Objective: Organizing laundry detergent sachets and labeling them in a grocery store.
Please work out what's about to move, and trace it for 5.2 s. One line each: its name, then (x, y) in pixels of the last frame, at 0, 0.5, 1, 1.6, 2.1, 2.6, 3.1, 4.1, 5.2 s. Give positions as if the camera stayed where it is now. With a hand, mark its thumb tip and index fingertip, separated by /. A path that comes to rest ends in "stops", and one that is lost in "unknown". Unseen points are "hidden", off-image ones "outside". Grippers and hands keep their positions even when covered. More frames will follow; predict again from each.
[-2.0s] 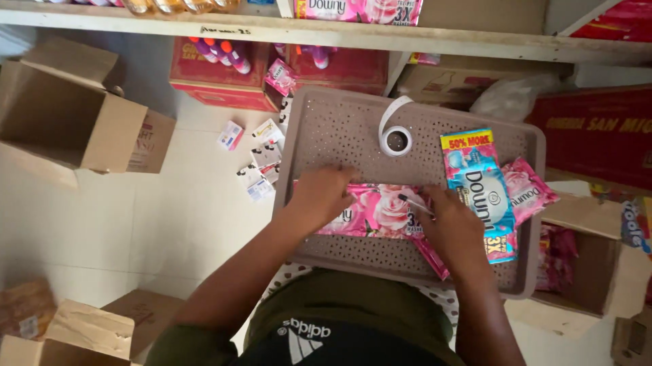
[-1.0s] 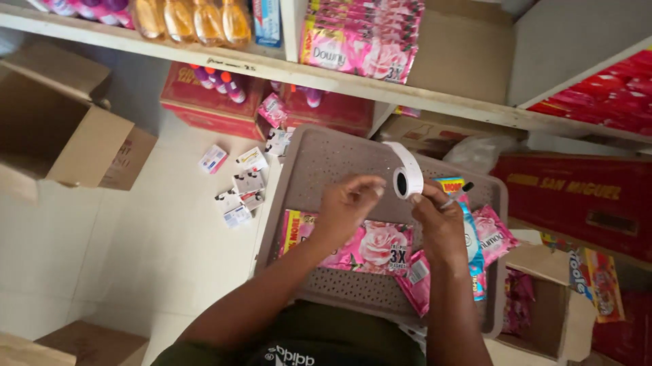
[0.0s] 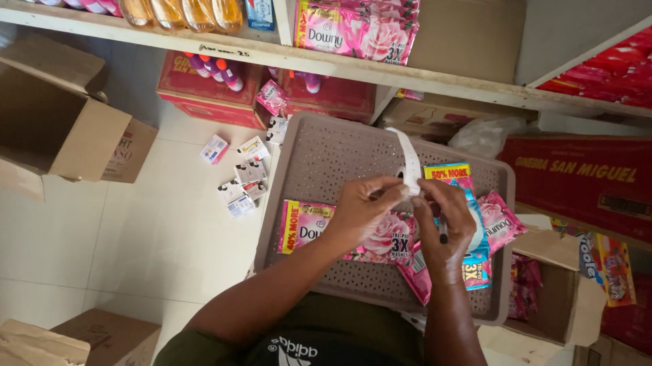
white label roll: (410, 180) (410, 184) (410, 184) (409, 185) (408, 183) (397, 185) (411, 191) (406, 197) (407, 199)
clear pen with black cap: (443, 230) (421, 241) (411, 242) (410, 243) (417, 239) (413, 224) (501, 236) hidden (409, 221)
left hand: (403, 192)/(409, 188) (405, 186)/(405, 201) (405, 187)/(406, 201) (404, 190)/(407, 199) (403, 191)/(407, 199) (394, 185)/(398, 194) (398, 178)/(402, 185) (418, 179)/(413, 156) (472, 164)/(490, 159)
right hand: (416, 200)/(422, 182) (415, 201)/(422, 191) (413, 201)/(422, 194) (413, 201)/(425, 194) (414, 202)/(423, 195) (408, 199)/(411, 194) (467, 211)/(467, 210) (410, 225)/(407, 209) (414, 226)/(411, 209)

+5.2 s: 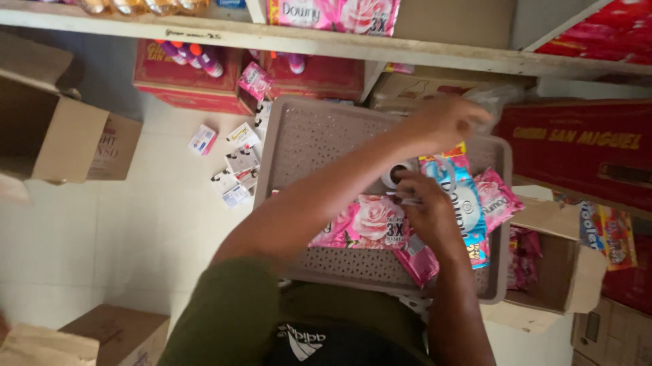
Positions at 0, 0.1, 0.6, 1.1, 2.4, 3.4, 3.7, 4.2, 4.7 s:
clear pen with black cap: (402, 196) (404, 193) (393, 197) (395, 178) (376, 184) (373, 188) stops
small white label sticker: hidden hidden (356, 206) (361, 193) (343, 206) (345, 208) (343, 209) (345, 209) hidden
left hand: (466, 132)/(485, 126) (434, 123)/(443, 120) (300, 186)/(300, 169) (328, 215)/(320, 188) (334, 206)/(332, 206) (337, 210)/(332, 206) (340, 202)/(333, 202) (340, 192)/(338, 196) (349, 208)/(347, 186)
right hand: (407, 201)/(404, 184) (409, 199)/(405, 187) (368, 206)/(365, 206) (372, 192)/(369, 192) (352, 202)/(350, 203) (354, 205)/(354, 201) (349, 207)/(350, 208) (353, 206)/(353, 207) (356, 206)/(355, 204)

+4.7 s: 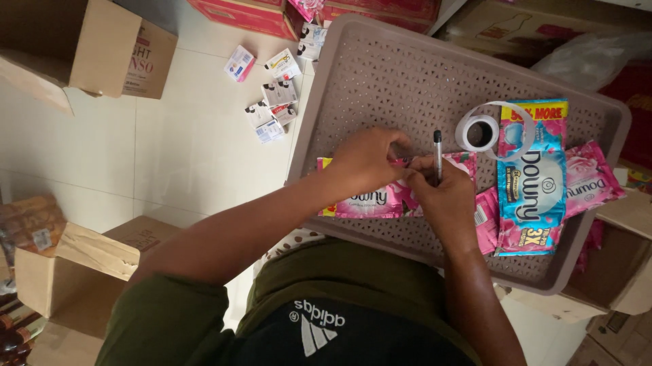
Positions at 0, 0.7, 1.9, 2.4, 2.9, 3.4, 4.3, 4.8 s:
clear pen with black cap: (438, 156) (411, 159) (397, 157) (452, 200) (460, 205) stops
left hand: (405, 175)/(405, 148) (396, 176)/(412, 132) (385, 171)/(387, 159) (390, 172)/(406, 155) (395, 159)/(403, 141) (395, 164)/(404, 143) stops
right hand: (412, 172)/(411, 170) (419, 180)/(405, 156) (409, 173)/(404, 159) (438, 169)/(433, 171) (424, 165)/(430, 177) stops

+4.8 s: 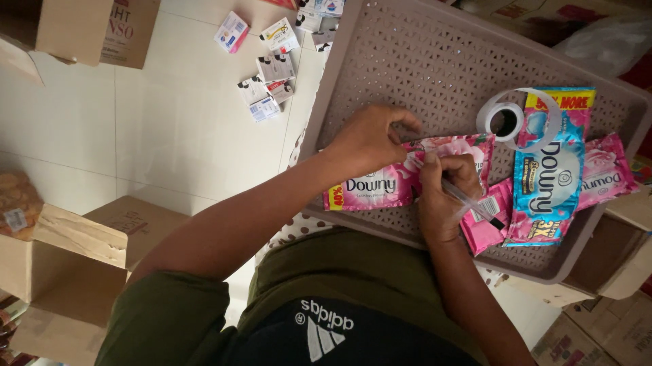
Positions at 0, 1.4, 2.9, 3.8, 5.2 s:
large pink Downy sachet: (405, 176) (405, 177) (401, 169) (399, 171) outside
clear pen with black cap: (469, 201) (466, 201) (412, 146) (419, 144) hidden
left hand: (400, 156)/(416, 130) (400, 157)/(420, 126) (399, 160)/(394, 149) (381, 158)/(380, 144) outside
right hand: (433, 155)/(437, 168) (431, 155)/(434, 166) (418, 158)/(417, 147) (419, 159)/(415, 144) (613, 36)/(607, 3)

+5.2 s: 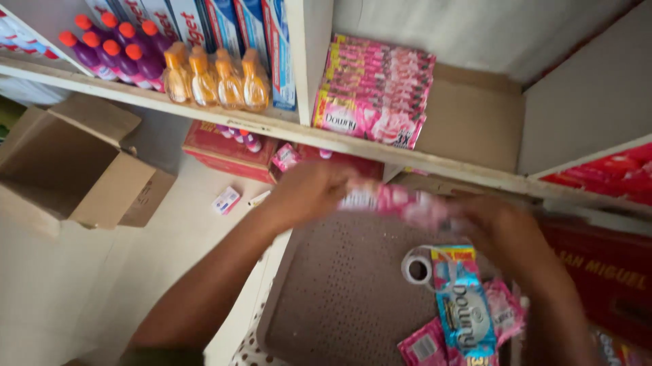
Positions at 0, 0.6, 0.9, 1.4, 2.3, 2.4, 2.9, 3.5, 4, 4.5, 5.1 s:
large pink Downy sachet: (392, 202) (376, 126) (374, 125) (366, 131) (367, 137) (370, 136) (372, 125) (374, 123) (373, 127) stops
clear pen with black cap: hidden (416, 125) (415, 124) (461, 120) (471, 103) (466, 85) (447, 61) (442, 58) (438, 57) (436, 48) (422, 46)
stack of pink Downy sachets: (375, 91) (375, 91) (375, 91) (375, 91) (375, 91) (375, 91) (375, 65) (377, 68) (375, 63) (373, 70) (372, 75)
left hand: (347, 189)/(352, 184) (340, 109)/(352, 104) (337, 109)/(345, 106) (369, 167)/(355, 144) (373, 152)/(371, 161) (371, 152)/(366, 146) (367, 141)/(368, 134) (364, 140)/(369, 137) (359, 140)/(368, 136) stops
right hand: (461, 228)/(452, 211) (419, 130)/(417, 122) (415, 129)/(416, 122) (445, 125)/(445, 130) (459, 115)/(456, 118) (454, 97)/(448, 105) (430, 65)/(428, 76) (429, 63)/(423, 68) (424, 63)/(416, 64) (424, 51)/(423, 49) (407, 66)/(409, 63)

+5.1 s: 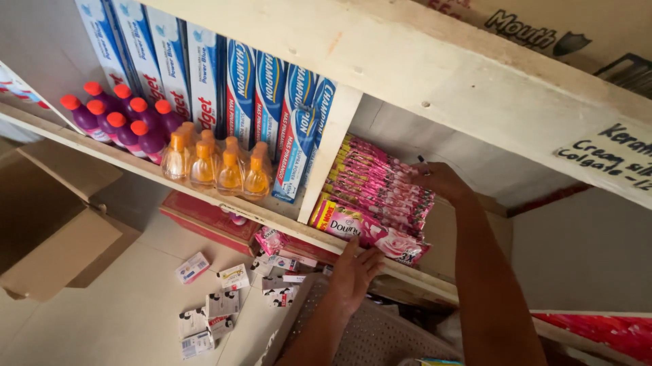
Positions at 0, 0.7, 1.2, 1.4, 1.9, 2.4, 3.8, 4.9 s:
large pink Downy sachet: (368, 232) (363, 232) (363, 221) (364, 220) (367, 229) (369, 223) (368, 233) (396, 255)
clear pen with black cap: (424, 165) (409, 175) hidden hidden hidden hidden hidden outside
brown perforated tray: (372, 336) (372, 336) (372, 336) (372, 336) (372, 336) (372, 336) outside outside
left hand: (351, 242)/(362, 236) (357, 232)/(368, 227) (378, 222)/(379, 223) (377, 226)/(372, 222) (360, 217)/(363, 225) (346, 210)/(340, 215) (354, 249)/(351, 247) (317, 323)/(310, 298)
right hand: (409, 179)/(410, 175) (407, 179)/(411, 173) (413, 166)/(412, 155) (413, 171)/(417, 151) (409, 266)/(410, 264) (422, 254)/(416, 251) outside outside

